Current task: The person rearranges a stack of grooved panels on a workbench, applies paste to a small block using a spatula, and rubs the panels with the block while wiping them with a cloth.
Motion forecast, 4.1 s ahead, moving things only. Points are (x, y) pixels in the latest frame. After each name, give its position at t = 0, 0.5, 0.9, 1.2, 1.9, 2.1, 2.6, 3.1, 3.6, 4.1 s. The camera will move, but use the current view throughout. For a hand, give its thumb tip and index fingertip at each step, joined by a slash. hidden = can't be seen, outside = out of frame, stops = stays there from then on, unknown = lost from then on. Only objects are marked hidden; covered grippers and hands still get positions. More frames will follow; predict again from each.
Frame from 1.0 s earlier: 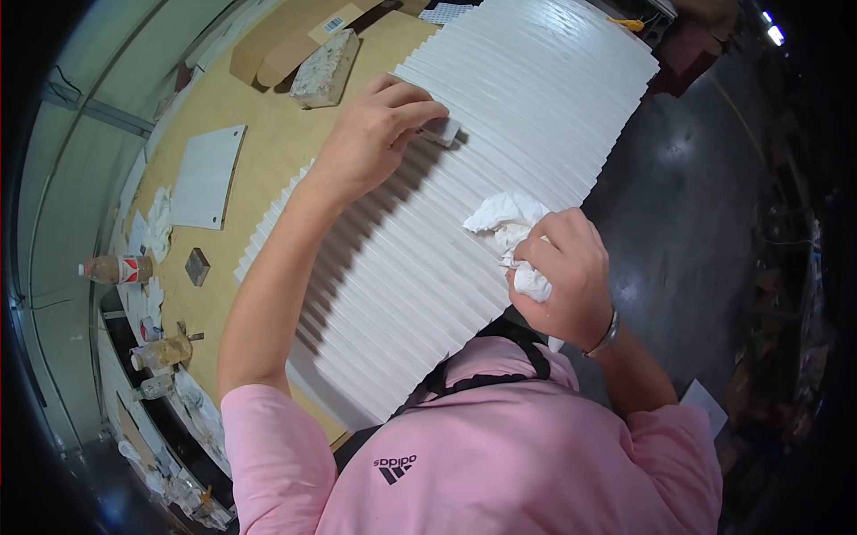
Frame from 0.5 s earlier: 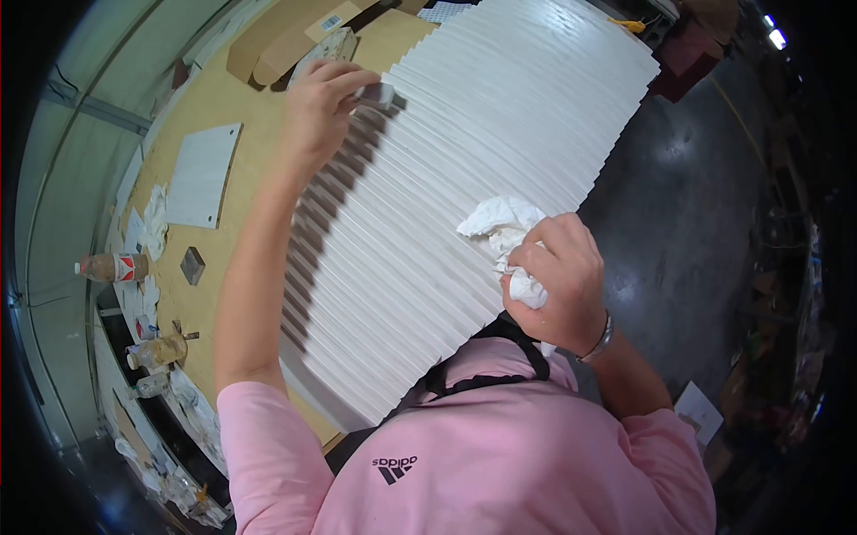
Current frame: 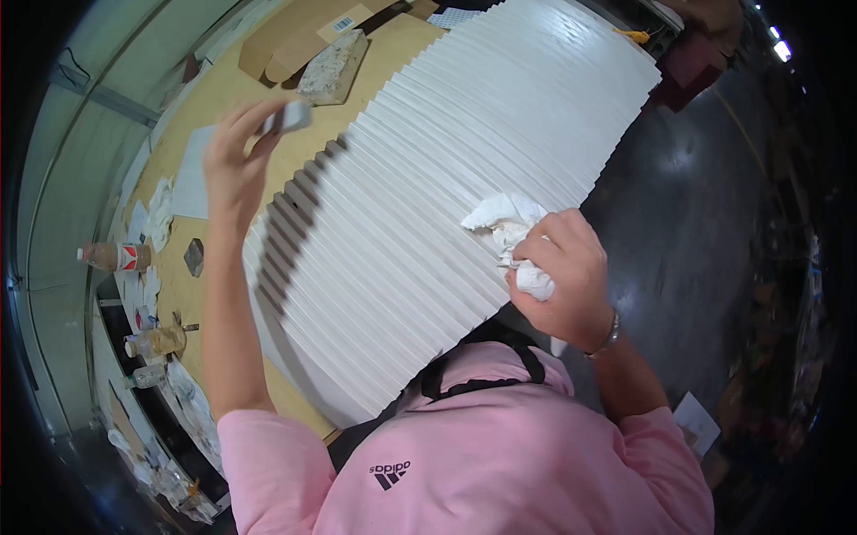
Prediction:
small gray block: (288, 118) (176, 425) (236, 456) hidden hidden hidden hidden hidden hidden hidden
white cloth: (510, 230) (383, 112) (405, 78) (396, 144) (474, 149) (328, 78) (470, 45) (523, 44) (514, 11) outside
left hand: (274, 136)/(280, 103) (186, 432)/(172, 428) (239, 455)/(229, 457) (187, 413)/(175, 399) (454, 167)/(470, 133) (342, 100)/(331, 71) (461, 79)/(454, 39) (512, 59)/(515, 39) outside outside
right hand: (520, 277)/(527, 259) (395, 126)/(377, 112) (412, 93)/(406, 72) (405, 166)/(411, 150) (532, 221)/(529, 160) (532, 216)/(528, 154) (554, 202)/(537, 160) (571, 154)/(560, 113) stops

